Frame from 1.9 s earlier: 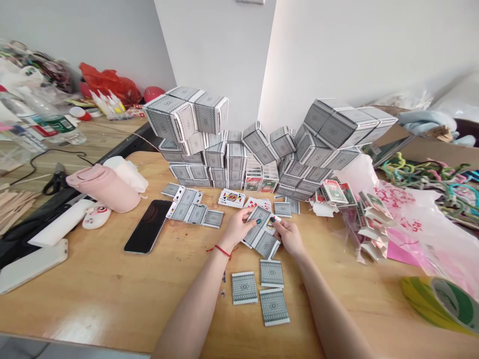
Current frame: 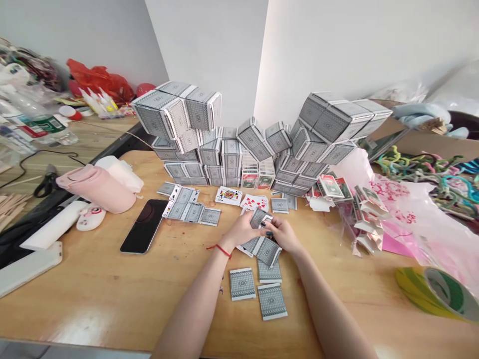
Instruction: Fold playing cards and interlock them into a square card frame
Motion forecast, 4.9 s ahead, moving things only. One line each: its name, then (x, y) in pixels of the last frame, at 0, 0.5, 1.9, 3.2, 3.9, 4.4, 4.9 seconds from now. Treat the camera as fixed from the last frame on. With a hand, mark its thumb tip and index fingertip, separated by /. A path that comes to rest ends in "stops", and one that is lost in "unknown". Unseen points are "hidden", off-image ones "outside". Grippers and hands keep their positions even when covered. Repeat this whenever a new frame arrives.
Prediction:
interlocked folded card assembly: (261, 240) (262, 241) (260, 242) (252, 205) (256, 199) (258, 195) (252, 195)
red face playing card: hidden hidden hidden (274, 212) (256, 228) (259, 227) (261, 229)
left hand: (267, 229)/(264, 221) (268, 232)/(266, 221) (266, 228)/(266, 226) (241, 205)/(236, 198) unknown
right hand: (263, 223)/(265, 229) (266, 220)/(269, 232) (269, 219)/(269, 231) (273, 213)/(273, 222) (261, 228)/(259, 233) stops

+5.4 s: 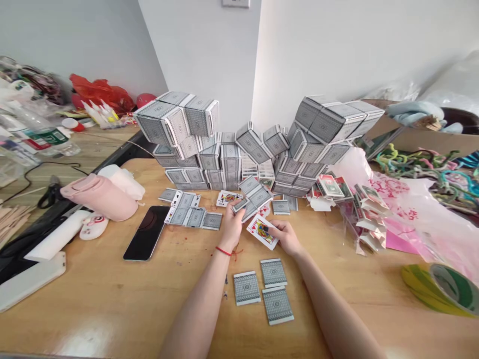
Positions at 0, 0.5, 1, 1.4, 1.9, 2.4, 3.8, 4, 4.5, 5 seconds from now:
interlocked folded card assembly: (252, 196) (253, 196) (253, 196) (254, 196) (254, 196) (256, 198) (259, 199) (261, 201) (263, 203) (264, 206)
left hand: (245, 210)/(241, 201) (245, 210)/(242, 200) (246, 210)/(245, 200) (248, 210)/(245, 200) (248, 210)/(247, 201) (251, 212)/(249, 202) (252, 215)/(251, 203) (254, 217)/(254, 206) stops

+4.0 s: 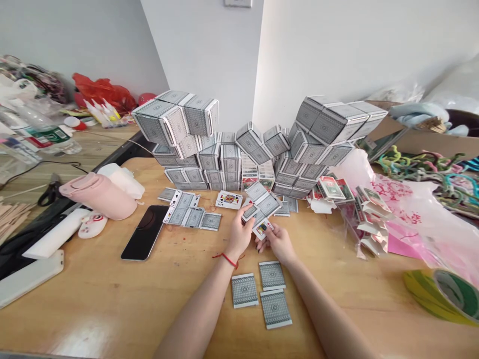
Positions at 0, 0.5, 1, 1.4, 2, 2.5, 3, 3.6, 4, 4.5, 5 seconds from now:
interlocked folded card assembly: (260, 202) (262, 205) (263, 207) (269, 211) (273, 205) (268, 208) (268, 206) (271, 206) (260, 204) (262, 207) (250, 201)
left hand: (253, 219)/(253, 207) (255, 221)/(255, 208) (254, 218)/(255, 208) (259, 223)/(262, 212) (266, 230)/(263, 207) (259, 226)/(258, 211) (263, 228)/(261, 214) (265, 230)/(263, 211) (263, 227)/(258, 214) (263, 231)/(261, 224) (258, 220)/(255, 212)
right hand: (263, 226)/(263, 231) (263, 228)/(263, 233) (265, 240)/(258, 236) (263, 234)/(263, 238) (268, 220)/(272, 234) (262, 225)/(264, 229) (264, 224)/(265, 225) (270, 221)/(270, 229) (267, 222)/(265, 226) (267, 223)/(269, 229) (276, 218)/(272, 210)

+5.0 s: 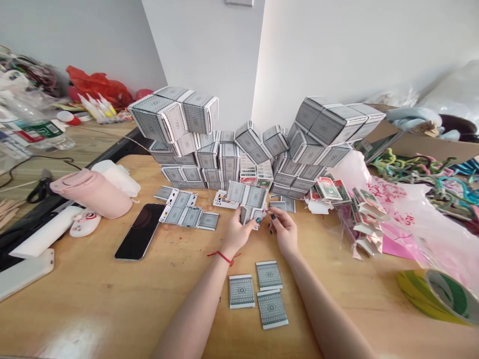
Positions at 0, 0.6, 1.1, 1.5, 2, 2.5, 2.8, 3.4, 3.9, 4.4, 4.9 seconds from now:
interlocked folded card assembly: (248, 200) (236, 197) (243, 203) (245, 206) (246, 206) (245, 206) (241, 205) (250, 208) (256, 210) (250, 205) (243, 199)
hearts number playing card: hidden (257, 209) (271, 206) (273, 206) (269, 210) (267, 212) (265, 218) (263, 219) (274, 208) (289, 204) (251, 229)
left hand: (256, 220)/(253, 211) (245, 215)/(236, 200) (230, 203)/(236, 196) (239, 207)/(237, 197) (236, 207)/(232, 195) (236, 207)/(233, 197) (234, 207)/(231, 197) (243, 210)/(239, 199) (245, 217)/(241, 196) (239, 209)/(238, 202) (230, 206)/(230, 201)
right hand: (273, 218)/(270, 210) (260, 221)/(264, 206) (271, 219)/(280, 206) (273, 218)/(281, 205) (271, 220)/(267, 214) (270, 224)/(264, 216) (271, 229)/(265, 219) (266, 230)/(260, 226) (275, 220)/(274, 216) (290, 212)/(285, 213) (258, 237)/(255, 234)

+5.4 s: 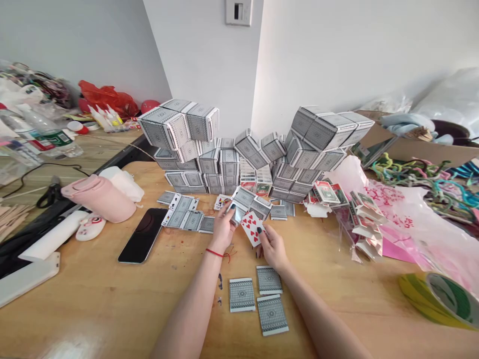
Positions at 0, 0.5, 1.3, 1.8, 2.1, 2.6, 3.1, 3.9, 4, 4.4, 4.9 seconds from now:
interlocked folded card assembly: (249, 204) (253, 207) (253, 207) (259, 210) (263, 212) stops
hearts number playing card: (253, 228) (255, 231) (258, 227) (261, 226) (264, 230) (265, 226) stops
left hand: (236, 209)/(234, 203) (240, 210)/(240, 206) (241, 213)/(241, 207) (247, 216)/(249, 209) (251, 218)/(253, 211) (250, 217)/(243, 213) (249, 216)/(245, 215) (251, 220)/(249, 225) (250, 220)/(249, 226) (250, 220)/(248, 219) (249, 219)/(248, 220)
right hand: (259, 231)/(257, 234) (259, 229)/(257, 231) (264, 227)/(262, 227) (265, 224)/(263, 235) (265, 224)/(263, 238) (266, 223)/(260, 237) (266, 222)/(262, 233) (270, 221)/(268, 232) stops

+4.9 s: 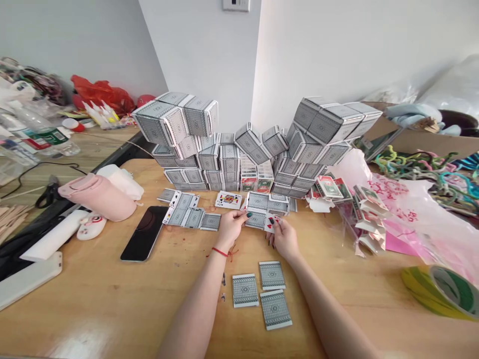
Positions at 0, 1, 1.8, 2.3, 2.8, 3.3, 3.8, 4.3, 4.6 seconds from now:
interlocked folded card assembly: (265, 208) (267, 210) (258, 204) (254, 202) (254, 202) (254, 202) (253, 203) (260, 207) (261, 207)
hearts number playing card: (270, 223) (269, 224) (265, 216) (260, 217) (260, 215) (260, 217) (259, 219) (261, 225) (260, 223)
left hand: (250, 216)/(249, 217) (253, 218)/(249, 214) (256, 222)/(251, 209) (256, 219)/(252, 206) (259, 218)/(255, 206) (260, 219)/(259, 210) (259, 217)/(261, 213) (262, 222)/(263, 215) (265, 222)/(262, 217)
right hand: (273, 220)/(271, 230) (266, 221)/(267, 228) (266, 222)/(268, 228) (262, 228)/(256, 221) (266, 223)/(262, 216) (257, 229)/(254, 225) (263, 228)/(255, 223) (262, 226)/(260, 231) (260, 226)/(259, 233)

